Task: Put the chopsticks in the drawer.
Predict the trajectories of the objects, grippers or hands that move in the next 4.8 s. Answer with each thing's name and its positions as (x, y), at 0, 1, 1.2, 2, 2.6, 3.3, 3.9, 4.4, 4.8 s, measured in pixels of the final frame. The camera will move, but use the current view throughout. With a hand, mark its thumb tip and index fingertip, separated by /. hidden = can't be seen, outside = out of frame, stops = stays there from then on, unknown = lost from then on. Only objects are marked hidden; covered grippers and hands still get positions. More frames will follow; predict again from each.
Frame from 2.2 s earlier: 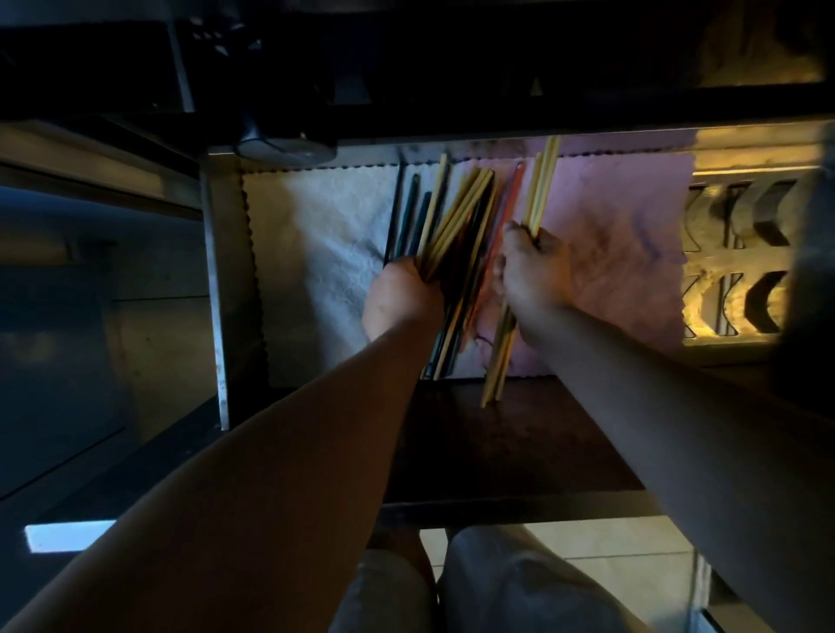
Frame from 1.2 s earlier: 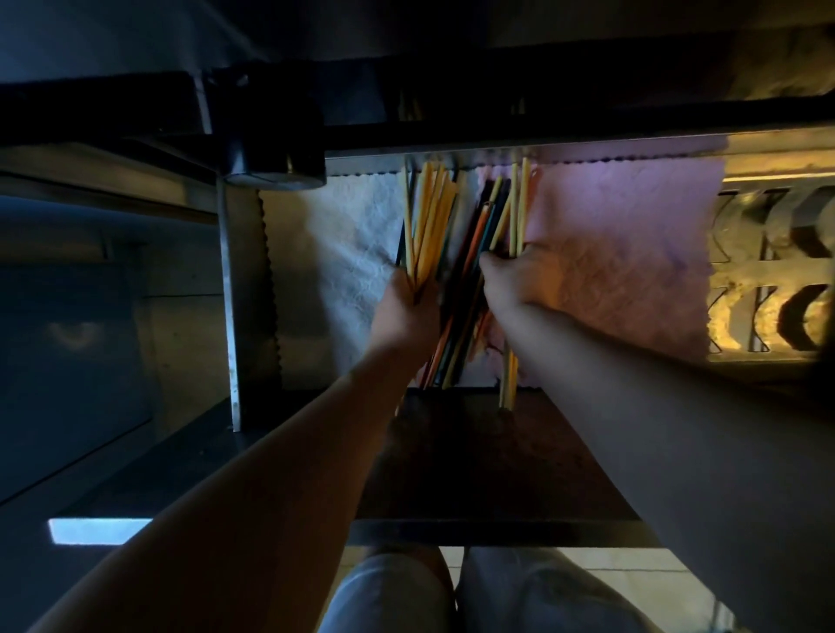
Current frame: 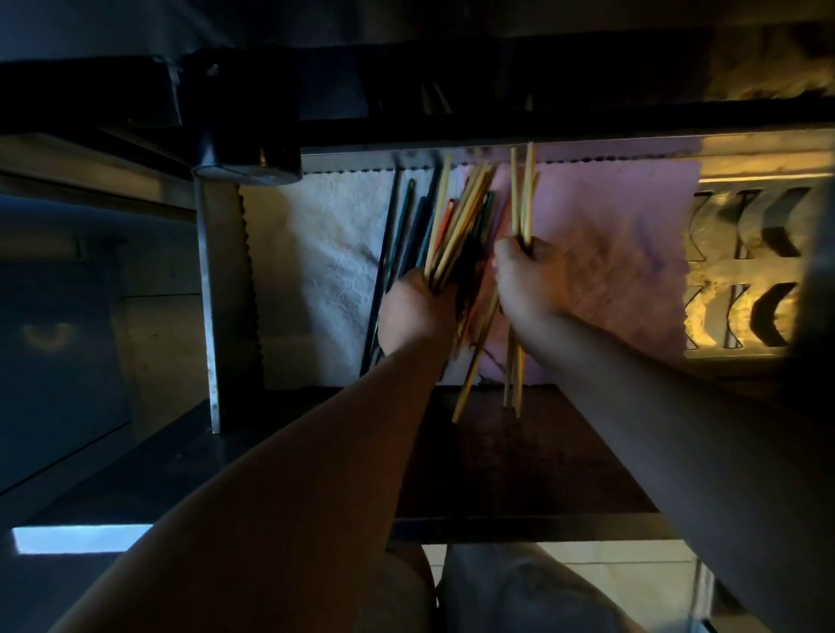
bunch of light wooden chopsticks: (433, 277) (454, 266) (435, 272) (389, 278) (383, 286) (300, 290) (290, 283) (284, 281) (283, 281)
bunch of light wooden chopsticks: (518, 277) (537, 272) (548, 266) (541, 288) (491, 294) (388, 291) (340, 281) stops
left hand: (452, 281)/(437, 281) (464, 274)/(449, 275) (453, 269)/(437, 280) (389, 290)/(392, 285) (408, 282)/(409, 293) (307, 304)/(304, 286) (302, 320)/(262, 277) (320, 342)/(282, 277) (321, 331)/(277, 268)
right hand: (500, 248)/(497, 267) (523, 227)/(513, 256) (536, 216)/(525, 249) (520, 236)/(507, 260) (451, 247)/(449, 266) (355, 252)/(364, 262) (334, 276)/(352, 248) (343, 278)/(358, 249) (339, 280)/(354, 255)

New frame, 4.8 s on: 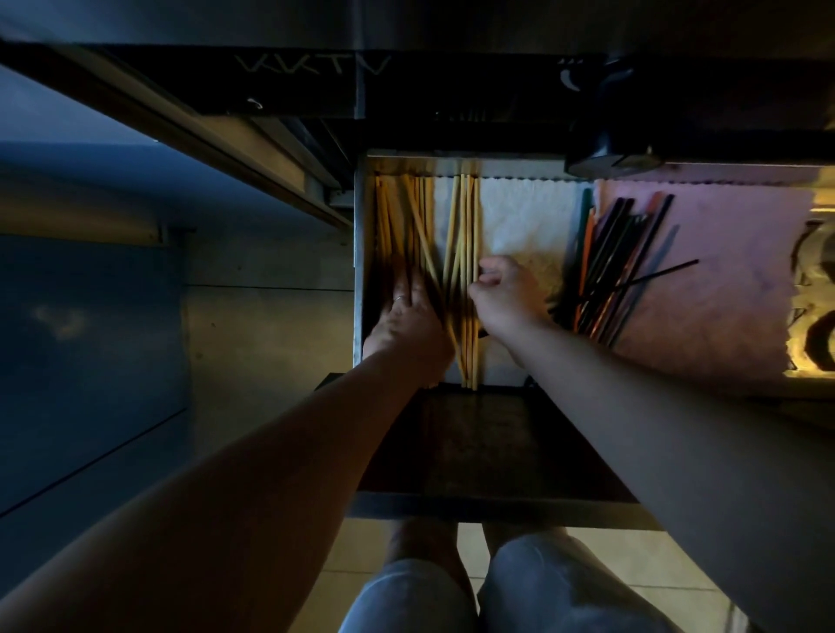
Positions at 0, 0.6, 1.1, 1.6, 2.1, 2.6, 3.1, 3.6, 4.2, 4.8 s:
bunch of light wooden chopsticks: (466, 278) (466, 278) (457, 270) (444, 271) (437, 272) (446, 274) stops
bunch of black chopsticks: (601, 274) (601, 274) (601, 274) (601, 274) (601, 274) (601, 274) (601, 274) (601, 274) (599, 291) (607, 284)
left hand: (449, 326)/(409, 263) (446, 341)/(445, 264) (448, 347)/(438, 273) (454, 346)/(417, 269) (450, 347)/(421, 266) (455, 336)/(442, 255) (452, 330)/(459, 257) (483, 349)/(492, 281) (574, 317)/(566, 303) (587, 298)/(581, 294)
right hand: (472, 279)/(480, 257) (480, 285)/(478, 268) (463, 269)/(466, 237) (444, 258)/(453, 223) (437, 254)/(446, 221) (458, 256)/(455, 230) (489, 270)/(481, 250) (549, 292)/(535, 274) (664, 303)/(648, 288) (641, 283)/(633, 263)

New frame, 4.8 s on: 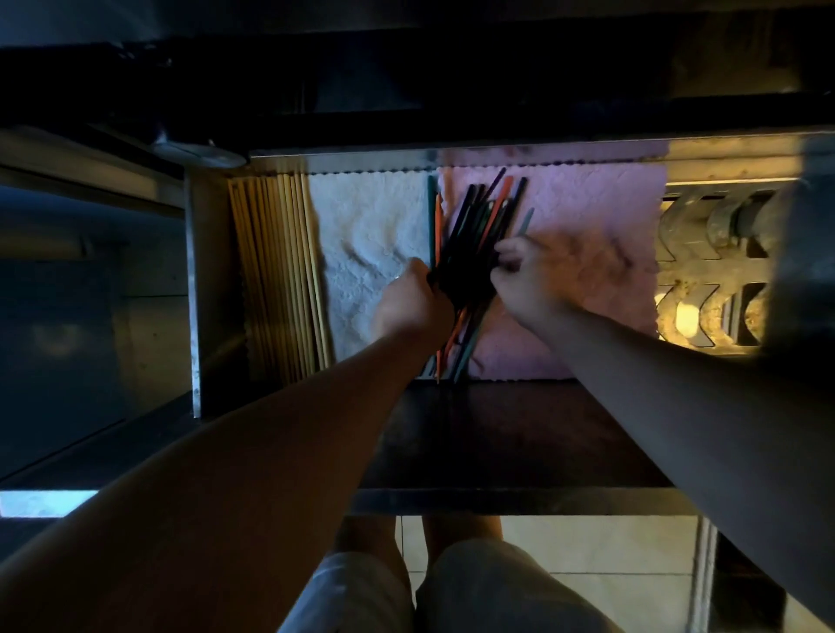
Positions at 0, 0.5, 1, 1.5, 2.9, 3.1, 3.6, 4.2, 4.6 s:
bunch of black chopsticks: (450, 271) (444, 264) (423, 267) (446, 265) (399, 271) (414, 271) (351, 283) (333, 281) (331, 276)
single black chopstick: hidden hidden (487, 262) (528, 266) (520, 271) (521, 271) (434, 285) (381, 277) (363, 276)
left hand: (431, 287)/(429, 283) (442, 269)/(429, 271) (425, 266)/(425, 271) (448, 264)/(444, 261) (404, 282)/(392, 284) (420, 280)/(424, 274) (360, 279)/(373, 284) (349, 287)/(349, 282) (319, 307)/(304, 274)
right hand: (496, 268)/(493, 249) (494, 263)/(494, 244) (489, 240)/(518, 228) (523, 234)/(513, 235) (506, 232)/(499, 243) (508, 232)/(498, 241) (415, 267)/(405, 255) (361, 271)/(367, 256) (361, 267)/(365, 255)

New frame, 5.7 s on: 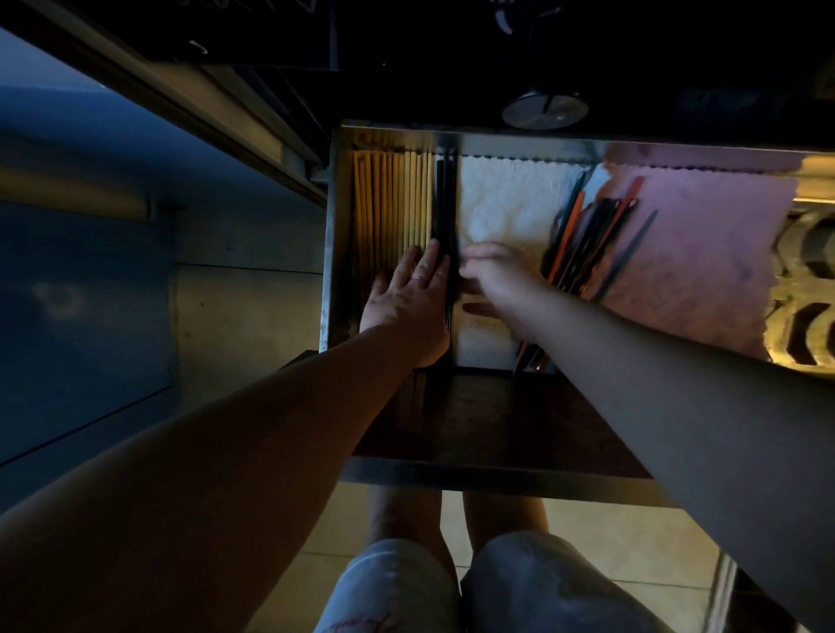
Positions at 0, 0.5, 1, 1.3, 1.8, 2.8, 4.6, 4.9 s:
bunch of green and blue chopsticks: hidden (552, 267) (560, 264) (554, 267) (573, 278) (522, 262) (513, 261) (556, 266)
bunch of green and blue chopsticks: hidden hidden hidden hidden hidden (572, 278) (591, 265) (663, 271)
left hand: (435, 314)/(446, 246) (519, 308)/(518, 262) (550, 273)/(534, 261) (561, 268)/(540, 267) (569, 284)/(560, 278) (510, 282)/(515, 249) (521, 263)/(522, 266) (571, 275)/(563, 275)
right hand: (459, 267)/(456, 248) (566, 277)/(552, 262) (606, 293)/(592, 286) (602, 290)/(593, 285) (611, 290)/(596, 280) (600, 293)/(588, 282) (600, 226)/(625, 220) (690, 231)/(670, 238)

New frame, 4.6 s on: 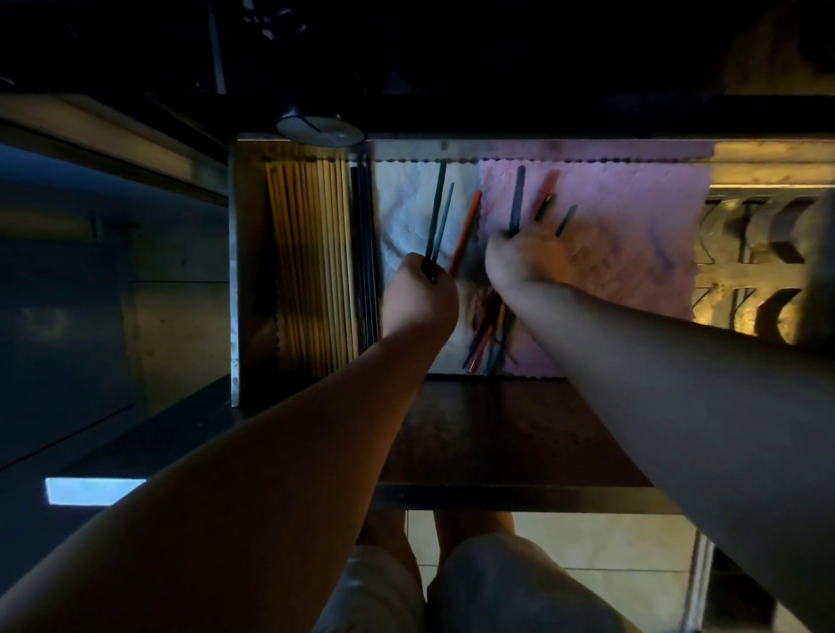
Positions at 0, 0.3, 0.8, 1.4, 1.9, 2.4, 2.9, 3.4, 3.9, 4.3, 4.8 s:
bunch of green and blue chopsticks: (429, 265) (472, 268) (496, 271) (477, 271) (430, 271) (450, 277) (391, 277) (389, 269) stops
bunch of green and blue chopsticks: (508, 265) (571, 267) (595, 289) (565, 282) (567, 273) (579, 277) (468, 278) (425, 271) stops
left hand: (435, 267)/(439, 270) (485, 276)/(480, 276) (512, 291)/(491, 279) (485, 276)/(478, 279) (451, 284)/(429, 276) (480, 284)/(466, 296) (398, 275)/(405, 278) (393, 305)/(385, 291) (387, 317)/(391, 255) (371, 324)/(391, 263) (364, 322)/(389, 262)
right hand: (509, 226)/(539, 217) (590, 227)/(580, 234) (578, 262)/(581, 270) (525, 259)/(536, 267) (558, 230)/(545, 248) (567, 231)/(559, 264) (446, 260)/(435, 275) (420, 265)/(435, 251) (440, 258)/(446, 255) (439, 263)/(448, 259) (428, 245)/(440, 249)

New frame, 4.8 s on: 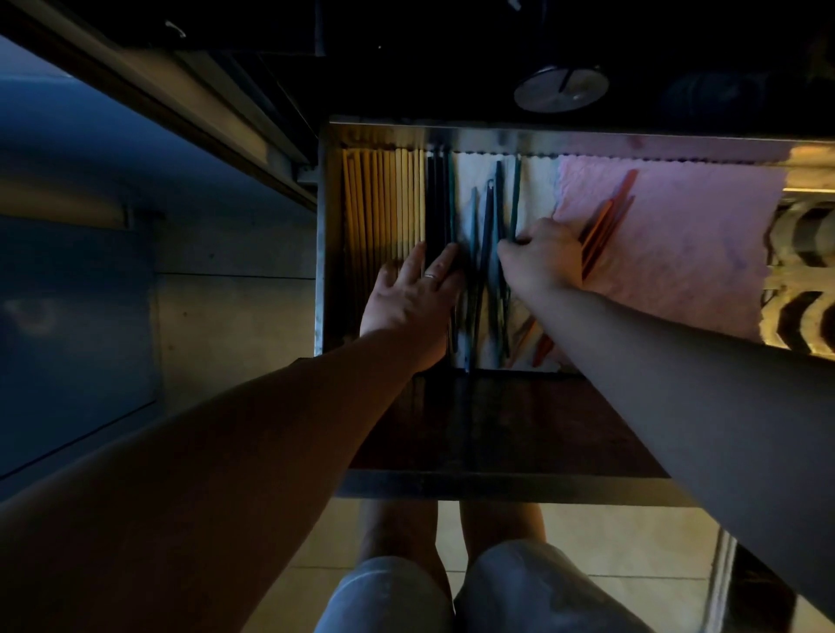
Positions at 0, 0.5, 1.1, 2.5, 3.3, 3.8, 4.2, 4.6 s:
red and orange chopsticks: (582, 262) (582, 262) (582, 262) (582, 262) (582, 262) (582, 262) (582, 262) (566, 270)
left hand: (439, 315)/(468, 254) (430, 313)/(455, 254) (442, 314)/(473, 261) (438, 309)/(473, 254) (441, 320)/(476, 260) (445, 319)/(479, 261) (514, 316)/(533, 277) (575, 313)/(576, 279)
right hand: (508, 237)/(515, 243) (476, 255)/(471, 256) (493, 249)/(502, 241) (481, 230)/(487, 241) (488, 240)/(495, 257) (500, 251)/(491, 251) (573, 268)/(564, 265) (615, 280)/(607, 275)

